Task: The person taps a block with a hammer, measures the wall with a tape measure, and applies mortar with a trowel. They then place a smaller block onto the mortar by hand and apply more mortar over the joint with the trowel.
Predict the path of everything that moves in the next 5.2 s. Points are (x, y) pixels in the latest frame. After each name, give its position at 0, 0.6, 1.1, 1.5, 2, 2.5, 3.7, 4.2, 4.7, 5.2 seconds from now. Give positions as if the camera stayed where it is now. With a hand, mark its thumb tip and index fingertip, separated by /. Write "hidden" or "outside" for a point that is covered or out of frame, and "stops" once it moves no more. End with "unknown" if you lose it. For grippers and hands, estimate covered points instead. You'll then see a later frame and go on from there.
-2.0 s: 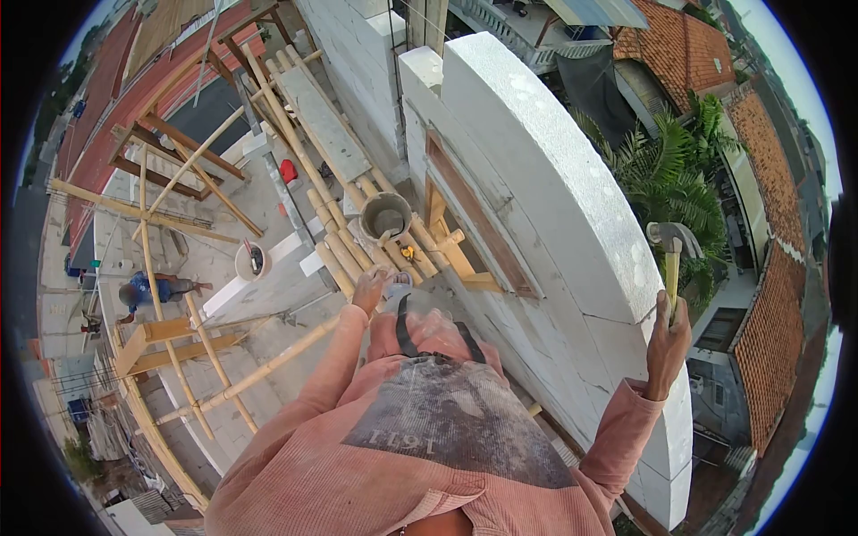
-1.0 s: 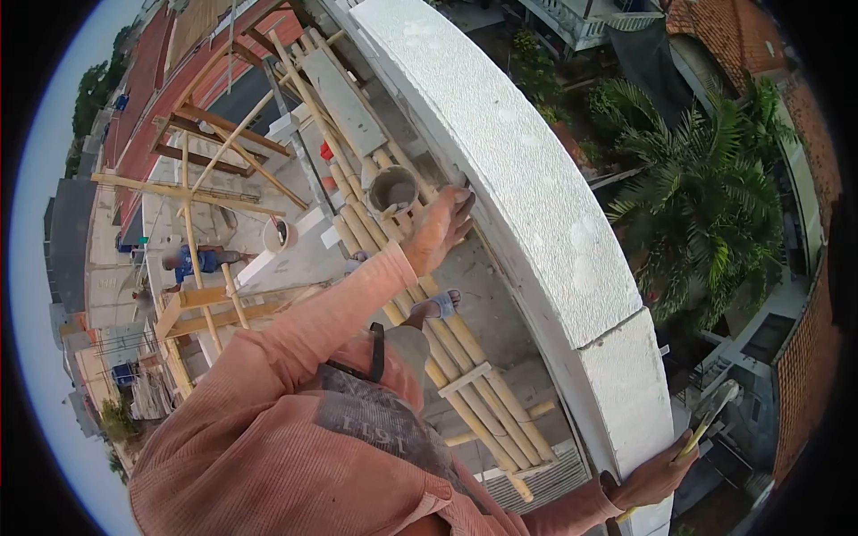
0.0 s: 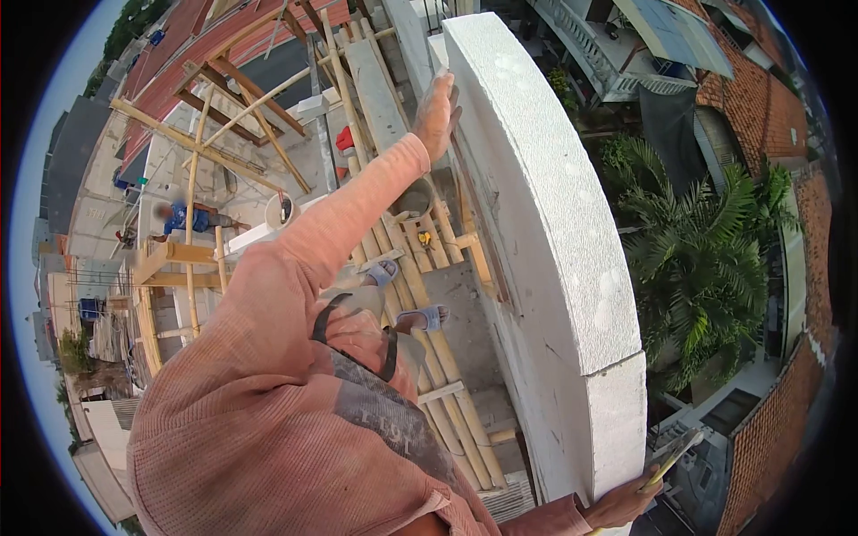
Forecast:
claw hammer with yellow handle: (669, 462) (703, 486) (710, 154) (574, 121) (567, 132) (586, 128) (604, 374) (608, 363) (606, 361) (601, 329)
left hand: (449, 74)/(445, 70) (469, 33)/(479, 30) (536, 57)/(529, 54) (549, 58)/(523, 60) (552, 58)/(528, 61) (554, 61)/(530, 65) (556, 62)/(543, 56) (556, 59)/(549, 57) (510, 165)/(571, 149) (514, 161)/(576, 150)
right hand: (653, 468)/(655, 473) (679, 492)/(674, 480) (657, 186)/(660, 204) (551, 144)/(568, 166) (551, 156)/(564, 181) (550, 150)/(562, 178) (581, 385)/(564, 402) (575, 364)/(570, 386) (576, 366)/(571, 385) (572, 340)/(566, 364)

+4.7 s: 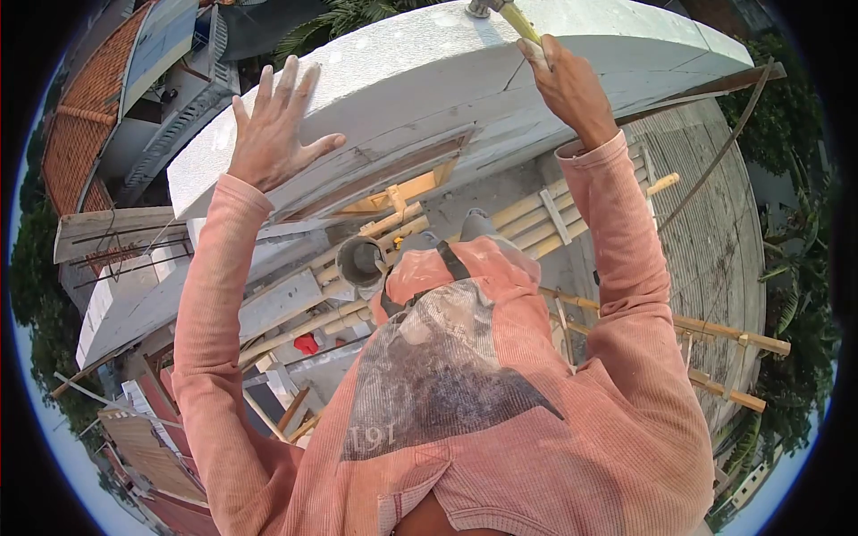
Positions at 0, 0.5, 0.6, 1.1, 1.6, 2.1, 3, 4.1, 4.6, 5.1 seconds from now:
claw hammer with yellow handle: (517, 21) (489, 22) (497, 15) (462, 19) (543, 15) (612, 128) (483, 207) (419, 275) (400, 306) (399, 290)
left hand: (328, 127)/(311, 67) (323, 127)/(311, 63) (321, 127)/(310, 63) (326, 126)/(309, 63) (326, 123)/(312, 62) (325, 128)/(312, 61) (318, 127)/(293, 73) (491, 287)/(472, 306) (483, 292)/(470, 309) (476, 294)/(464, 311)
right hand: (525, 46)/(542, 54) (504, 44)/(525, 54) (505, 44)/(525, 53) (482, 44)/(500, 47) (545, 44)/(545, 68) (612, 149)/(594, 163) (501, 213)/(520, 208) (434, 271)/(438, 261) (410, 295)/(407, 293) (405, 259)/(395, 252)

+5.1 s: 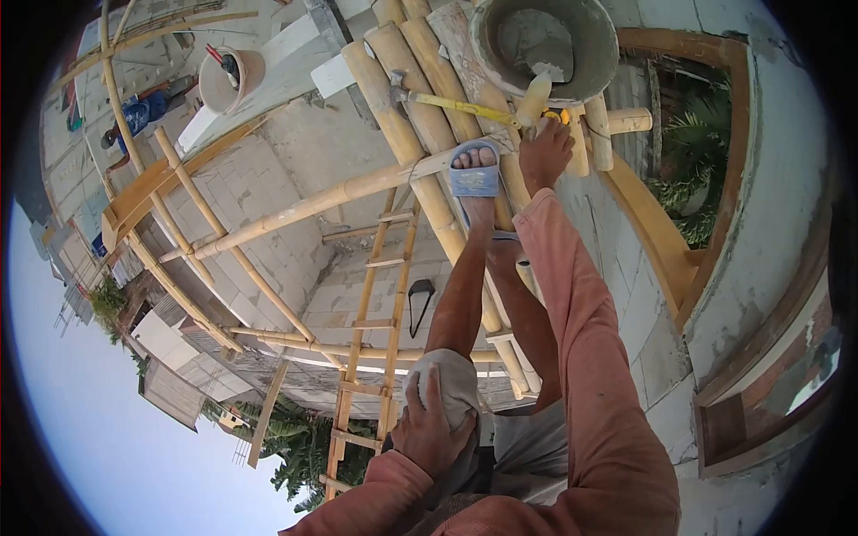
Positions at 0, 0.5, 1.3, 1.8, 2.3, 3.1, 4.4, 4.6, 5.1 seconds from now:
yellow and black tape measure: (556, 118) (565, 142) outside outside hidden hidden hidden hidden hidden
left hand: (473, 417)/(429, 369) (468, 414)/(430, 368) outside unknown
right hand: (527, 131)/(546, 115) (558, 145)/(581, 134) outside outside unknown

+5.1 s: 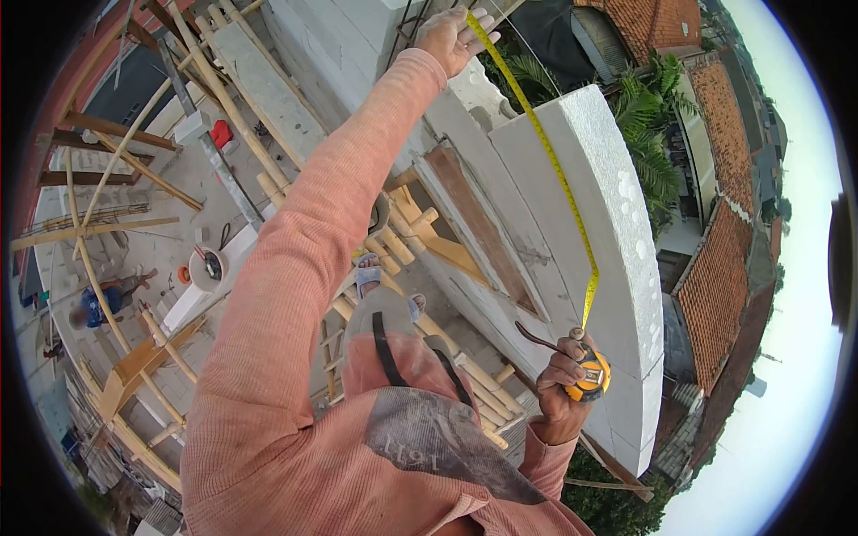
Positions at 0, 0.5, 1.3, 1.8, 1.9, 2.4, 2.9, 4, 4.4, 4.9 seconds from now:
yellow and black tape measure: (586, 377) (599, 360) (493, 411) (470, 382) (462, 372) (359, 291) (330, 269) (336, 262) hidden hidden
orange mortar bucket: (379, 212) (379, 212) (379, 212) (379, 212) (379, 212) (379, 212) (379, 212) (364, 223) (362, 271) (410, 295)
trowel with wooden handle: (364, 230) (364, 230) (364, 230) (364, 230) (364, 230) (364, 230) (364, 230) (368, 231) (400, 260) (418, 322)
left hand: (455, 10)/(470, 6) (456, 10)/(464, 11) (310, 140)/(319, 139) (435, 366)/(433, 356) (425, 370)/(417, 358) (407, 373)/(378, 357) (387, 351)/(365, 340) (356, 240)/(352, 235) (342, 286)/(331, 252) (371, 324)/(365, 292)
right hand: (591, 340)/(582, 333) (605, 331)/(599, 322) (483, 431)/(474, 391) (457, 372)/(455, 338) (449, 361)/(447, 337) (354, 285)/(355, 282) (333, 268)/(336, 260) (381, 244)/(383, 230) (431, 269)/(429, 251) (448, 363)/(444, 342)

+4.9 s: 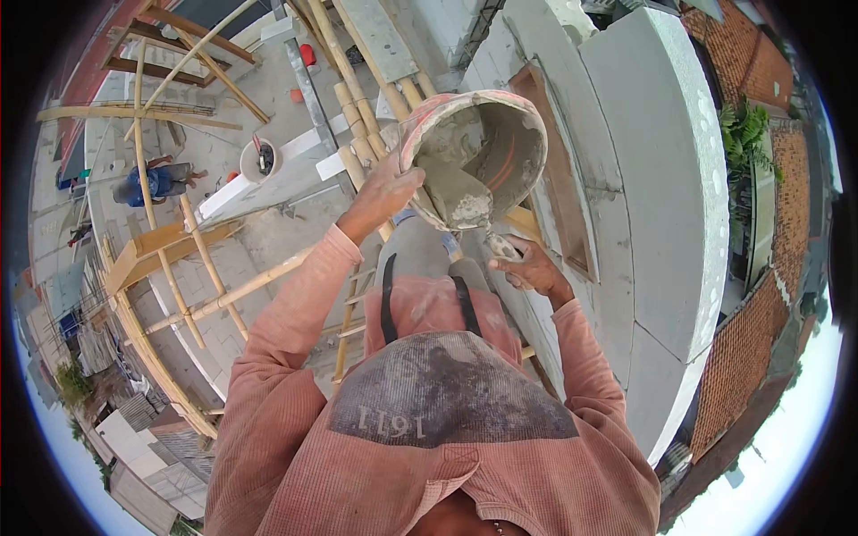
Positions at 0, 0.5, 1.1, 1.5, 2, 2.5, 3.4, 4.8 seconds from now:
orange mortar bucket: (472, 158) (468, 164) (435, 198) (431, 203) (426, 212) (416, 211) (517, 175) (526, 173)
trowel with wooden handle: (469, 208) (571, 176) (585, 120) (602, 121) (602, 100) (602, 115) (511, 201) (633, 240)
left hand: (420, 174)/(423, 147) (427, 191)/(425, 181) (395, 233)/(392, 223) (394, 235)/(389, 225) (390, 246)/(385, 236) (381, 246)/(374, 236) (461, 204)/(462, 153) (483, 201)/(483, 202)
right hand: (490, 263)/(489, 246) (561, 193)/(553, 178) (576, 157)/(567, 158) (583, 168)/(579, 175) (585, 139)/(580, 151) (592, 157)/(583, 166) (556, 241)/(555, 228) (613, 285)/(610, 284)

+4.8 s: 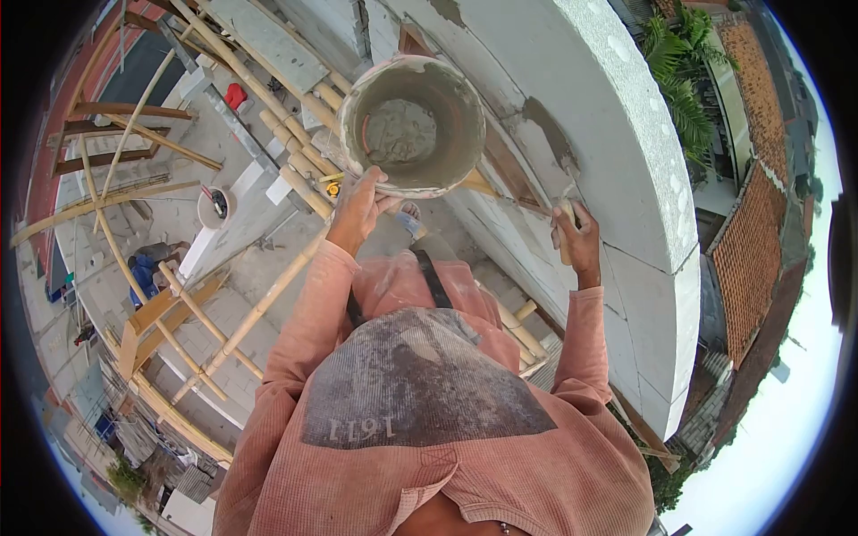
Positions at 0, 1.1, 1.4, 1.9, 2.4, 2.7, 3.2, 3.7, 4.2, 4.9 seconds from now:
orange mortar bucket: (412, 127) (350, 178) (351, 175) (351, 184) (354, 185) (352, 185) (332, 193) (379, 177) (472, 213) (521, 274)
trowel with wooden handle: (562, 154) (539, 124) (530, 102) (518, 110) (514, 99) (531, 102) (552, 164) (611, 317) (525, 275) (513, 288)
left hand: (379, 171)/(383, 172) (328, 223)/(336, 222) (329, 220)/(335, 221) (332, 231)/(335, 226) (333, 233)/(338, 228) (331, 235)/(337, 231) (312, 241)/(317, 232) (343, 216)/(348, 208) (429, 223)/(429, 203) (489, 257)/(510, 234)
right hand: (555, 210)/(553, 210) (527, 181)/(532, 182) (537, 153)/(535, 162) (507, 165)/(517, 160) (502, 135)/(508, 135) (531, 153)/(529, 157) (551, 202)/(551, 197) (589, 350)/(591, 344) (517, 318)/(519, 310) (499, 313)/(498, 323)

